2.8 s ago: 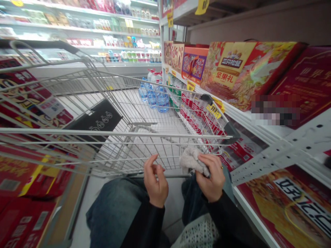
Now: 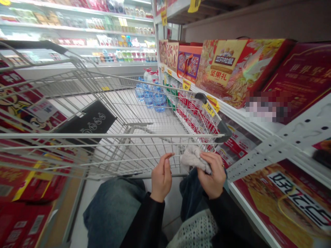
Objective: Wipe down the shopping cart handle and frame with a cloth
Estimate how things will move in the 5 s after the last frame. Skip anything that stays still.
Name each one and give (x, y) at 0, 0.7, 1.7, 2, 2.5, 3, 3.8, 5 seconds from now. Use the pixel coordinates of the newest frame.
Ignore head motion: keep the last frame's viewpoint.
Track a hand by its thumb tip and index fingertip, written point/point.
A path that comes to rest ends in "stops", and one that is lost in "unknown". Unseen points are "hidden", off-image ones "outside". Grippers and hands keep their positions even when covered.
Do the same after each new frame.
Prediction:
light grey cloth: (194, 158) (194, 158) (198, 157) (200, 157) (200, 156) (202, 156) (203, 157) (207, 156)
right hand: (202, 162)/(199, 157) (202, 162)/(199, 157) (206, 161)/(205, 156) (208, 160)/(207, 155) (208, 159)/(207, 154) (210, 160)/(209, 155) (211, 161)/(210, 155) (214, 160)/(215, 155)

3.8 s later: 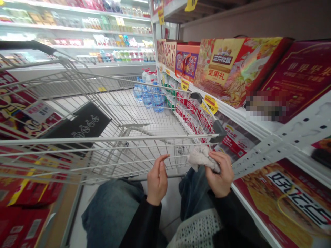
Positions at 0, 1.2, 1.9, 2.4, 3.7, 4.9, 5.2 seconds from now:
light grey cloth: (202, 158) (205, 157) (205, 158) (206, 157) (206, 158) (212, 157) (211, 157)
left hand: (163, 163)/(166, 156) (163, 163)/(166, 156) (185, 164)/(185, 153) (185, 163)/(186, 156) (183, 164)/(186, 158) (183, 164)/(187, 161) (183, 164)/(187, 161)
right hand: (210, 162)/(208, 156) (213, 161)/(214, 156) (212, 161)/(212, 156) (213, 161)/(214, 156) (214, 161)/(215, 157) (219, 159)/(221, 155) (219, 159)/(222, 156)

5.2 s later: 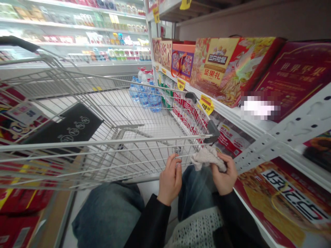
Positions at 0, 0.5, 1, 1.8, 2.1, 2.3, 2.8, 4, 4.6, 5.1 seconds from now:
light grey cloth: (207, 158) (207, 158) (209, 158) (209, 156) (209, 159) (205, 153) (202, 152) (190, 150) (185, 154) (180, 157)
left hand: (179, 165)/(182, 162) (179, 165)/(182, 162) (178, 165)/(182, 162) (179, 165)/(182, 163) (179, 166)/(182, 162) (179, 166)/(182, 163) (179, 166)/(183, 163) (161, 163)/(155, 158) stops
right hand: (214, 160)/(217, 156) (214, 161)/(217, 156) (216, 159)/(219, 155) (215, 157)/(219, 151) (213, 162)/(217, 157) (211, 159)/(213, 154) (207, 156)/(209, 151) (197, 154)/(195, 149) (192, 157)/(190, 153) (188, 159)/(185, 153)

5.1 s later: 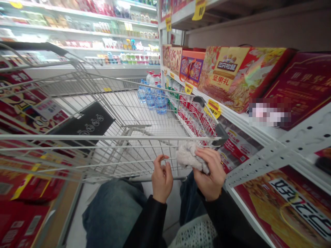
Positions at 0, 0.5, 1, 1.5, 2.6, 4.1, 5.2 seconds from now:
light grey cloth: (190, 156) (190, 156) (190, 154) (189, 155) (184, 154) (176, 156) (179, 154)
left hand: (168, 164)/(164, 157) (169, 164)/(164, 157) (173, 165)/(166, 157) (176, 168)/(166, 157) (167, 165)/(160, 155) (171, 168)/(160, 155) (160, 170)/(141, 162)
right hand: (198, 159)/(195, 153) (197, 158)/(194, 153) (195, 158)/(194, 152) (197, 158)/(196, 151) (191, 157)/(189, 151) (184, 159)/(181, 152) (188, 158)/(184, 152)

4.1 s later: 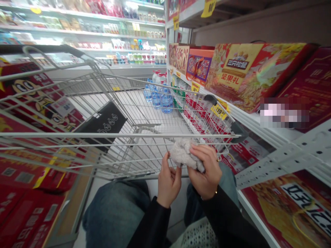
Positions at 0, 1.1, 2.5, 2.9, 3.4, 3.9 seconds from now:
left hand: (179, 166)/(168, 153) (168, 167)/(150, 158) (172, 168)/(163, 156) (170, 169)/(164, 158) (159, 170)/(147, 159) (158, 170)/(151, 161)

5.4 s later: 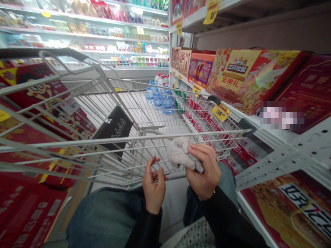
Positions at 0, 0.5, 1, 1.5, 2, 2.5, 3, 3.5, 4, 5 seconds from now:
light grey cloth: (183, 153) (180, 153) (178, 153) (174, 156) (171, 157) (174, 154) stops
left hand: (162, 167)/(155, 158) (162, 168)/(155, 159) (162, 168)/(154, 159) (162, 169)/(154, 159) (164, 170)/(156, 159) (167, 169)/(158, 158) (171, 170)/(161, 157) (174, 170)/(164, 158) (174, 172)/(172, 166) (154, 167)/(144, 157)
right hand: (191, 158)/(188, 151) (188, 158)/(185, 151) (185, 159)/(182, 151) (182, 160)/(178, 153) (179, 162)/(175, 154) (180, 160)/(177, 152) (183, 159)/(180, 150) (182, 159)/(179, 151) (183, 160)/(178, 152) (183, 159)/(180, 154)

